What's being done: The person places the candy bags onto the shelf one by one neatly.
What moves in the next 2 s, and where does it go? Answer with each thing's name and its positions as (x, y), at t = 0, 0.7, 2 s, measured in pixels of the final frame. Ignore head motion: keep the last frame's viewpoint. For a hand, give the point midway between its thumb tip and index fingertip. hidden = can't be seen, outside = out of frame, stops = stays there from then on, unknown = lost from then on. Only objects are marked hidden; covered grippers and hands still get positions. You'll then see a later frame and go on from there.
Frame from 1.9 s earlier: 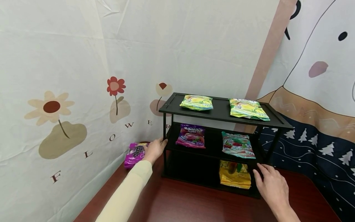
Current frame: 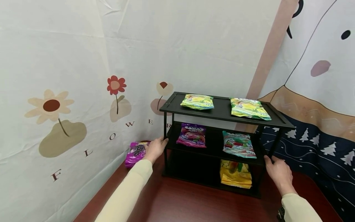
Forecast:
left hand: (161, 137) (160, 137) (143, 162)

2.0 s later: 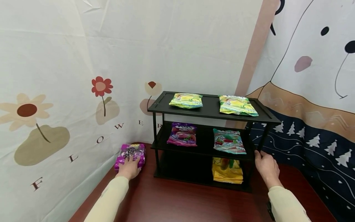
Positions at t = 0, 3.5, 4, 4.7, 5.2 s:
purple grape candy bag: (131, 156) hidden (132, 173) (144, 182) (159, 181)

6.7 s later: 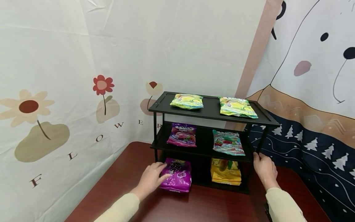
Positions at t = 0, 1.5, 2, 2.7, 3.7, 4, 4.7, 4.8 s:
purple grape candy bag: (177, 174) (177, 169) (177, 169) (178, 168) (178, 163) stops
left hand: (164, 171) (171, 180) (172, 189) (172, 190) (174, 182) (175, 181) stops

